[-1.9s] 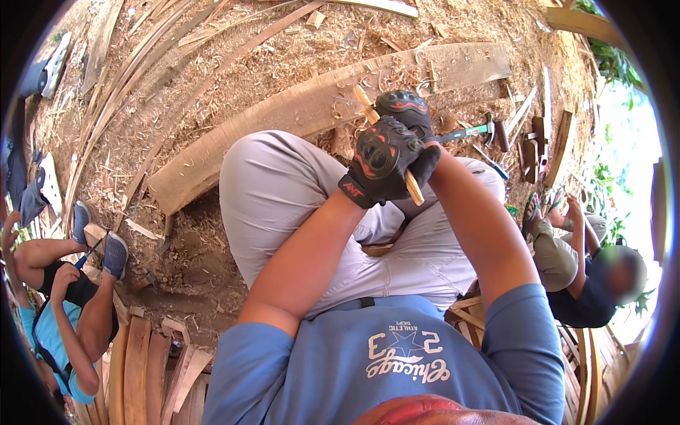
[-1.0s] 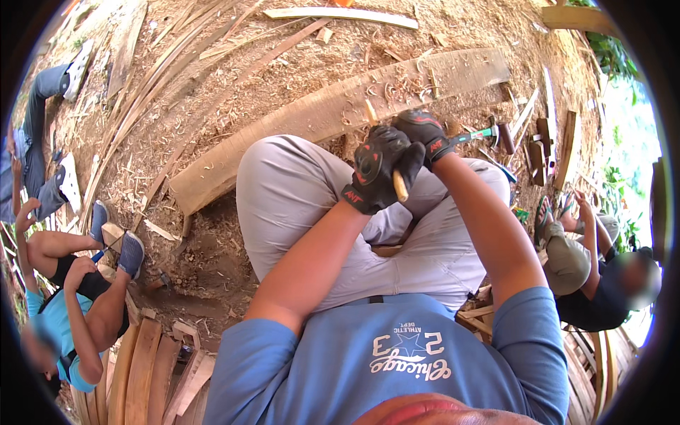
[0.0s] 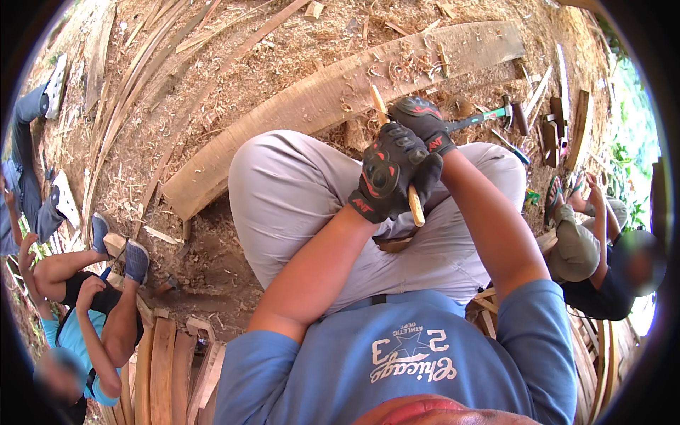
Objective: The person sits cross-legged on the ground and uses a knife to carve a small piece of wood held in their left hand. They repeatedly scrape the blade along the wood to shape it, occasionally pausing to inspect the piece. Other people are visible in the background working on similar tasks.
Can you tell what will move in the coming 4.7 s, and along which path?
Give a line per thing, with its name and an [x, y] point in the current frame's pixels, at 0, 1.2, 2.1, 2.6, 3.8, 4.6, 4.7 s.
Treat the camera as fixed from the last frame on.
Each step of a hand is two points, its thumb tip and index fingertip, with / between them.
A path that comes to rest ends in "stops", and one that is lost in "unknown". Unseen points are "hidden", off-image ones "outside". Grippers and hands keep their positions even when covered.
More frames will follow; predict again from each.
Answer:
thin wooden stick: [397, 155] [376, 145] [387, 145] [397, 149] [365, 152] [370, 151] [370, 152]
carving knife: hidden [358, 94] hidden hidden [358, 95] [386, 100] [386, 100]
left hand: [429, 156]/[424, 164] [389, 131]/[391, 139] [412, 138]/[408, 142] [427, 151]/[424, 153] [317, 156]/[358, 136] [398, 124]/[399, 135] [397, 125]/[398, 136]
right hand: [393, 121]/[397, 118] [371, 101]/[379, 103] [384, 104]/[391, 101] [382, 100]/[385, 98] [374, 108]/[376, 108] [399, 117]/[403, 114] [398, 116]/[403, 112]

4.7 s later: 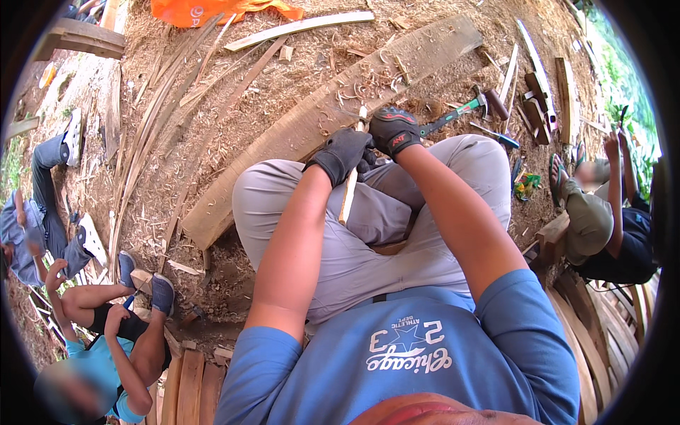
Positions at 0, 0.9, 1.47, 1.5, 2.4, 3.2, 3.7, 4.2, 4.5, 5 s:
thin wooden stick: [353, 167] [355, 169] [358, 163] [359, 161] [369, 167] [357, 170] [362, 164] [355, 165] stops
carving knife: [363, 119] [364, 121] [360, 114] [361, 113] [363, 104] [359, 113] [359, 114] [360, 115] [364, 106] [364, 103]
left hand: [372, 138]/[375, 148] [368, 143]/[369, 154] [367, 150]/[361, 147] [367, 148]/[361, 146] [382, 144]/[373, 143] [371, 146]/[365, 147] [374, 138]/[365, 139] [360, 150]/[361, 147] [368, 145]/[364, 146] [373, 144]/[365, 145]
right hand: [376, 132]/[381, 127] [375, 135]/[383, 129] [375, 119]/[378, 118] [375, 118]/[379, 117] [384, 113]/[386, 112] [373, 121]/[376, 120] [378, 112]/[380, 113] [368, 132]/[374, 126] [373, 126]/[377, 121] [374, 121]/[376, 119]

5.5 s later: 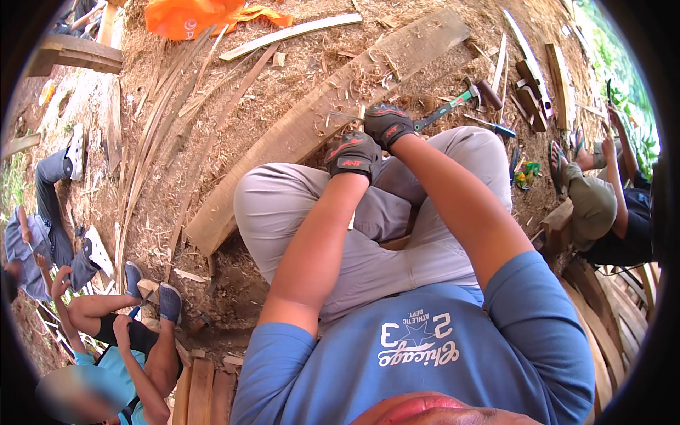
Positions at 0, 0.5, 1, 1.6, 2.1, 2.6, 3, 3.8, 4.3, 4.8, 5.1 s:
thin wooden stick: [356, 167] [361, 168] [362, 162] [358, 154] [365, 152] [368, 157] [365, 155] [361, 155] [367, 158] [359, 155] [360, 154]
carving knife: [353, 117] [353, 114] [370, 103] [358, 114] [358, 109] [365, 102] [363, 94] [367, 121] [365, 97] [362, 114] [362, 112]
left hand: [369, 144]/[360, 143] [381, 147]/[367, 144] [372, 140]/[366, 141] [370, 129]/[354, 129] [370, 122]/[363, 134] [374, 123]/[363, 132] [373, 125]/[364, 135] [368, 127]/[362, 132] [374, 129]/[365, 135] [367, 120]/[361, 134] [368, 118]/[360, 133]
right hand: [371, 126]/[374, 123] [372, 121]/[376, 119] [380, 112]/[384, 111] [374, 125]/[384, 124] [372, 123]/[382, 117] [377, 110]/[381, 108] [375, 108]/[379, 107] [372, 131]/[381, 128] [376, 117]/[380, 113] [366, 129]/[375, 125] [371, 128]/[375, 123]

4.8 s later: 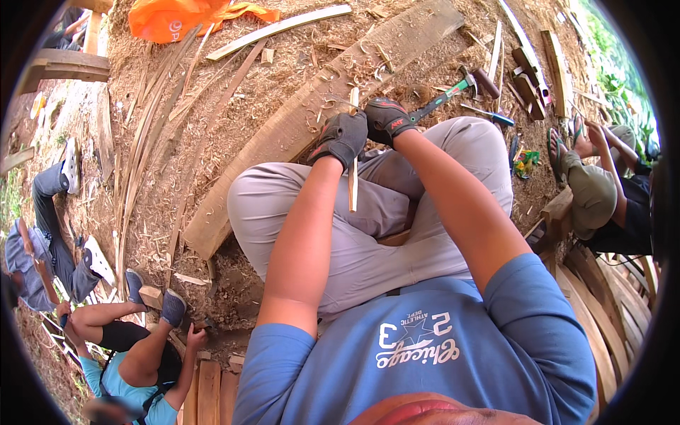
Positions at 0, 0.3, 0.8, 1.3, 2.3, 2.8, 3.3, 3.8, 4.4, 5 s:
thin wooden stick: [354, 150] [355, 149] [354, 149] [356, 150] [349, 153] [338, 144] [340, 169] [348, 154] [366, 161] [380, 159]
carving knife: [355, 107] [354, 105] [355, 107] [353, 107] [357, 87] [459, 109] [476, 137] [481, 135] [458, 123] [409, 121]
left hand: [361, 114]/[354, 128] [361, 112]/[354, 127] [360, 113]/[352, 126] [363, 111]/[355, 130] [357, 110]/[363, 130] [343, 106]/[362, 124] [342, 138]/[363, 139] [334, 138]/[343, 125] [357, 148]/[362, 136] [366, 136]/[373, 131]
right hand: [360, 123]/[369, 118] [364, 122]/[369, 115] [358, 123]/[365, 119] [361, 122]/[369, 117] [367, 113]/[375, 114] [463, 155]/[449, 121] [475, 169]/[477, 133] [477, 161]/[477, 134] [441, 156]/[437, 140] [380, 148]/[380, 150]

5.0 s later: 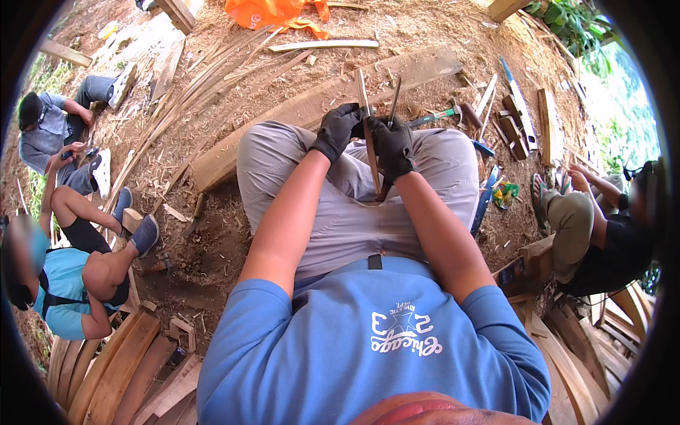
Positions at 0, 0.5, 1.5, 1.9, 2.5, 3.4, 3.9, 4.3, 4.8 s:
thin wooden stick: [369, 131] [369, 116] [357, 108] [356, 111] [353, 115] [380, 89] [396, 88] [402, 106] [403, 96]
carving knife: [394, 106] [382, 88] [357, 102] [356, 103] [351, 108] [385, 93] [397, 96] [388, 123] [401, 99]
left hand: [361, 109]/[368, 110] [372, 115]/[376, 128] [355, 104]/[365, 110] [355, 106]/[364, 115] [354, 111]/[360, 117] [367, 104]/[374, 117] [376, 108]/[380, 122] [374, 125]/[383, 131] [382, 119]/[388, 127]
right hand: [369, 119]/[370, 126] [370, 101]/[378, 108] [366, 116]/[372, 115] [368, 110]/[372, 114] [368, 120]/[370, 118] [398, 140]/[374, 126] [397, 136]/[384, 135] [384, 154]/[385, 161] [392, 135]/[391, 138]

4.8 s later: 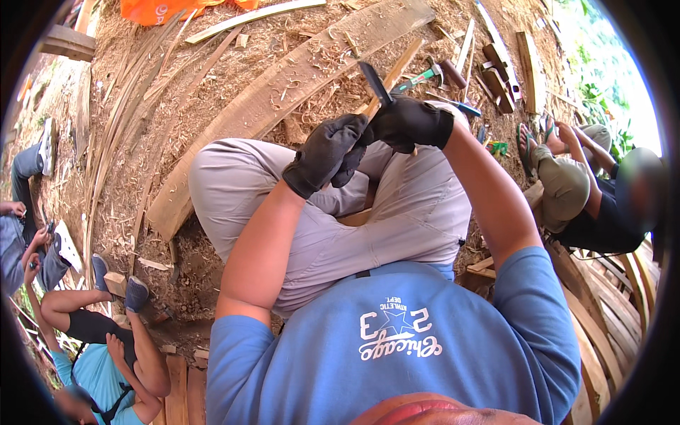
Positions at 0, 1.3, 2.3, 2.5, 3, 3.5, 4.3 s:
thin wooden stick: [385, 88] [354, 118] [313, 113] stops
carving knife: [379, 89] [346, 98] [356, 81] [359, 84] [347, 80] [340, 81] [333, 84]
left hand: [359, 126]/[369, 134] [342, 124]/[347, 143] [302, 111]/[317, 125] stops
right hand: [375, 142]/[374, 144] [345, 152]/[350, 152] [332, 105]/[334, 124] [332, 109]/[341, 124] [325, 106]/[326, 119] [338, 91]/[323, 108] [334, 92]/[324, 116]

